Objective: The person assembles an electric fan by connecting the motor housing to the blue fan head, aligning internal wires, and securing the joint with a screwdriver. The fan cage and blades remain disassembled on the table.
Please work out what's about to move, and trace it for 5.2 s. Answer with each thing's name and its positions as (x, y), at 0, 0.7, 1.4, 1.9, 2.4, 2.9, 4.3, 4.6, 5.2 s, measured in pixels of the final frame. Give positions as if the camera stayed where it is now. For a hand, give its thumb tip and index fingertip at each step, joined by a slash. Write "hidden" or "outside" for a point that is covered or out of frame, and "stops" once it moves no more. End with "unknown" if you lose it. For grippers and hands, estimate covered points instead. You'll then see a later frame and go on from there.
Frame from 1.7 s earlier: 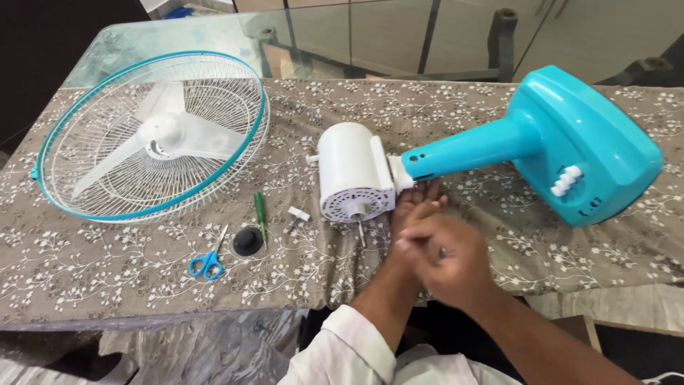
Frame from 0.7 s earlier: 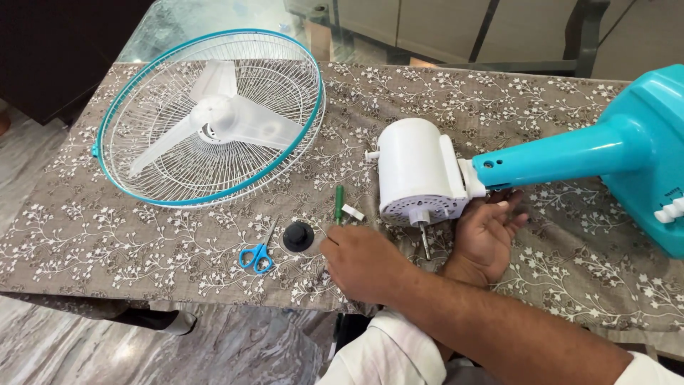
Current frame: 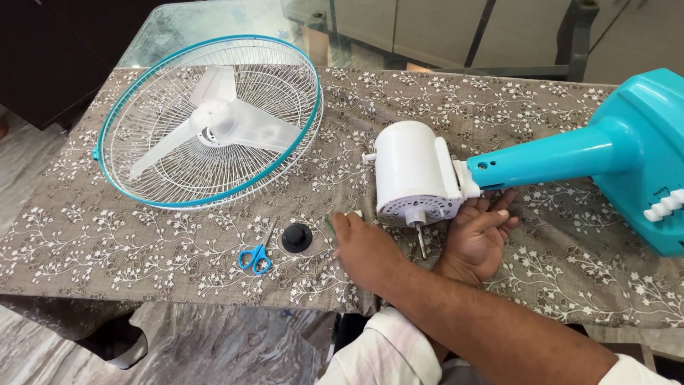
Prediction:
teal fan stand with white motor: (566, 154) (559, 150) (553, 150) (550, 151) (549, 151) (552, 150) (576, 150) (569, 150) (566, 150)
green-handled screwdriver: (330, 225) (493, 199) (529, 214) (523, 214) (521, 213) (518, 212) (510, 124) (497, 125) (488, 122)
left hand: (502, 216)/(492, 177) (483, 204)/(481, 194) (475, 186)/(468, 177) (475, 183)/(467, 175) (477, 186)/(463, 175) (472, 190)/(466, 182) (474, 190)/(479, 184) stops
right hand: (337, 253)/(336, 220) (476, 208)/(478, 192) (523, 217)/(536, 205) (518, 218)/(529, 207) (518, 220)/(527, 210) (520, 221)/(526, 209) (502, 124)/(537, 98) (486, 131)/(500, 96) (489, 128)/(492, 98)

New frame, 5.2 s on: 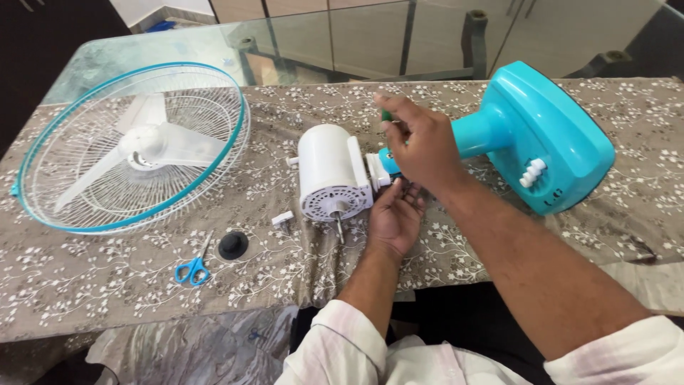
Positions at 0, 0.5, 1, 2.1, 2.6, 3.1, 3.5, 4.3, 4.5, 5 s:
green-handled screwdriver: (386, 118) (390, 118) (394, 120) hidden hidden hidden hidden (402, 110) (406, 111) (400, 110)
right hand: (384, 122)/(379, 97) (380, 124)/(379, 100) (381, 123)/(380, 107) (379, 122)/(368, 92) (387, 133)/(376, 104) (385, 132)/(382, 102) (392, 122)/(386, 94) (394, 115)/(394, 95) stops

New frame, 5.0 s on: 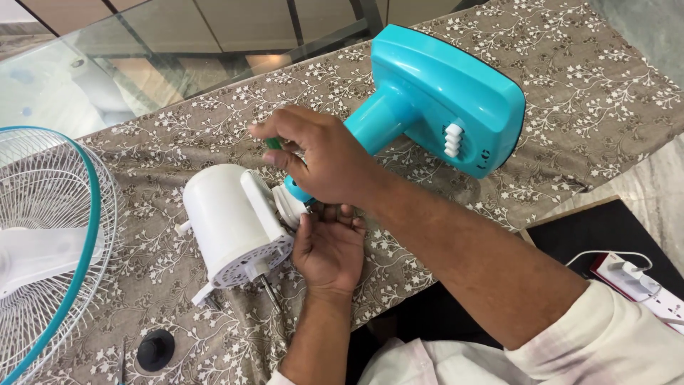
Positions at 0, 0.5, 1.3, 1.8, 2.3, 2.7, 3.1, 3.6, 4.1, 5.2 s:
teal fan stand with white motor: (371, 124) (370, 125) (370, 128) (372, 129) (374, 129) (373, 132) (378, 139) (363, 157) (367, 140) (362, 150)
green-handled screwdriver: (275, 144) (273, 141) (267, 147) (263, 146) (261, 153) (276, 154) (288, 160) (332, 177) (424, 181) (407, 183)
left hand: (301, 217)/(316, 203) (301, 217)/(320, 200) (298, 216)/(321, 199) (298, 215)/(318, 198) (299, 218)/(320, 199) (299, 217)/(322, 204) (303, 216)/(321, 211) (301, 213)/(320, 196) (302, 213)/(315, 198) (357, 225)/(346, 206)
right hand: (265, 158)/(259, 134) (267, 152)/(251, 128) (255, 160)/(243, 135) (262, 154)/(233, 130) (251, 161)/(232, 136) (263, 162)/(258, 138) (267, 165)/(272, 144) (311, 175)/(327, 160) (417, 181)/(424, 159) (404, 196)/(409, 170)

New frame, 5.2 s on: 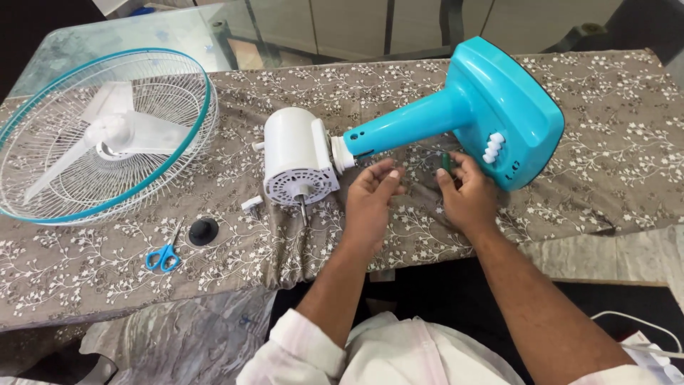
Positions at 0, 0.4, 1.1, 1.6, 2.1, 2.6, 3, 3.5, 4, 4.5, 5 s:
teal fan stand with white motor: (417, 121) (417, 121) (422, 119) (437, 114) (530, 104) (558, 105) (551, 104) (549, 110) stops
green-handled screwdriver: (446, 164) (466, 162) (581, 158) hidden hidden hidden hidden (522, 203) (366, 233) (343, 214) (347, 213)
small white-headed bolt: (252, 205) (252, 205) (252, 205) (252, 205) (252, 205) (252, 205) (252, 205) (252, 205) (255, 208) (257, 211) (246, 220)
left hand: (395, 174)/(390, 163) (336, 174)/(332, 175) (312, 183)/(319, 202) (326, 187)/(326, 204) (411, 154)/(400, 169) (435, 153)/(431, 171) (436, 154)/(433, 172) (423, 189)/(405, 185) (288, 202)/(273, 193) (260, 225)/(258, 211) (246, 222)/(235, 205)
right hand: (440, 172)/(451, 155) (457, 169)/(464, 153) (506, 151)/(594, 134) (508, 159)/(543, 139) (603, 154)/(653, 138) (628, 159)/(680, 147) (638, 161)/outside (499, 181)/(509, 190) (342, 233)/(353, 224) (319, 219)/(337, 205) (323, 217)/(340, 210)

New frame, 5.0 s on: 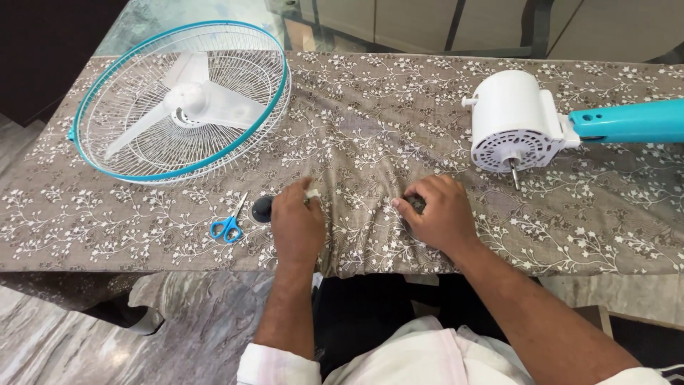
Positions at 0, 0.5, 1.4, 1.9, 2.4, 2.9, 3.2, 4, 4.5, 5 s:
teal fan stand with white motor: (657, 121) (657, 121) (663, 113) (663, 106) (612, 64) (604, 43) (609, 34) (583, 58) (548, 78) (540, 86)
green-handled screwdriver: (415, 203) (418, 202) (442, 204) stops
left hand: (317, 197)/(309, 179) (312, 184)/(299, 173) (518, 161)/(519, 179) (511, 144)/(515, 163) (457, 75)/(462, 90) (453, 68)/(459, 83) (447, 78)/(430, 77) (458, 208)/(445, 184) (453, 205)/(438, 182) (448, 200)/(433, 167)
right hand: (394, 204)/(410, 200) (399, 198)/(411, 194) (682, 130)/(642, 143) (647, 95)/(639, 99) (595, 62)/(578, 69) (560, 78)/(569, 82) (574, 86)/(592, 78) (613, 146)/(658, 129) (539, 148)/(589, 130) (572, 160)/(554, 173)

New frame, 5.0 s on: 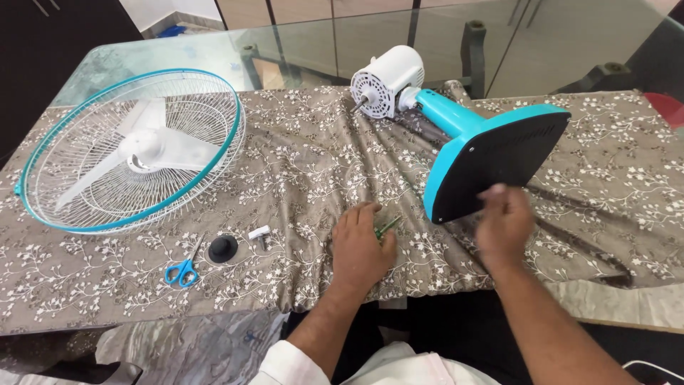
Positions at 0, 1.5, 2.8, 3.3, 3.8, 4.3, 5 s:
teal fan stand with white motor: (462, 124) (417, 123) (416, 116) stops
green-handled screwdriver: (381, 231) (381, 231) (411, 235) (410, 217) (372, 239) (373, 244) (377, 243)
left hand: (392, 232)/(375, 202) (377, 208)/(359, 177) (368, 217)/(354, 189) (364, 217)/(350, 176) stops
right hand: (496, 187)/(486, 199) (522, 184)/(539, 164) (390, 242)/(403, 232) (415, 234)/(412, 236) (372, 242)/(361, 245) (376, 243)/(365, 246) (384, 241)/(369, 243)

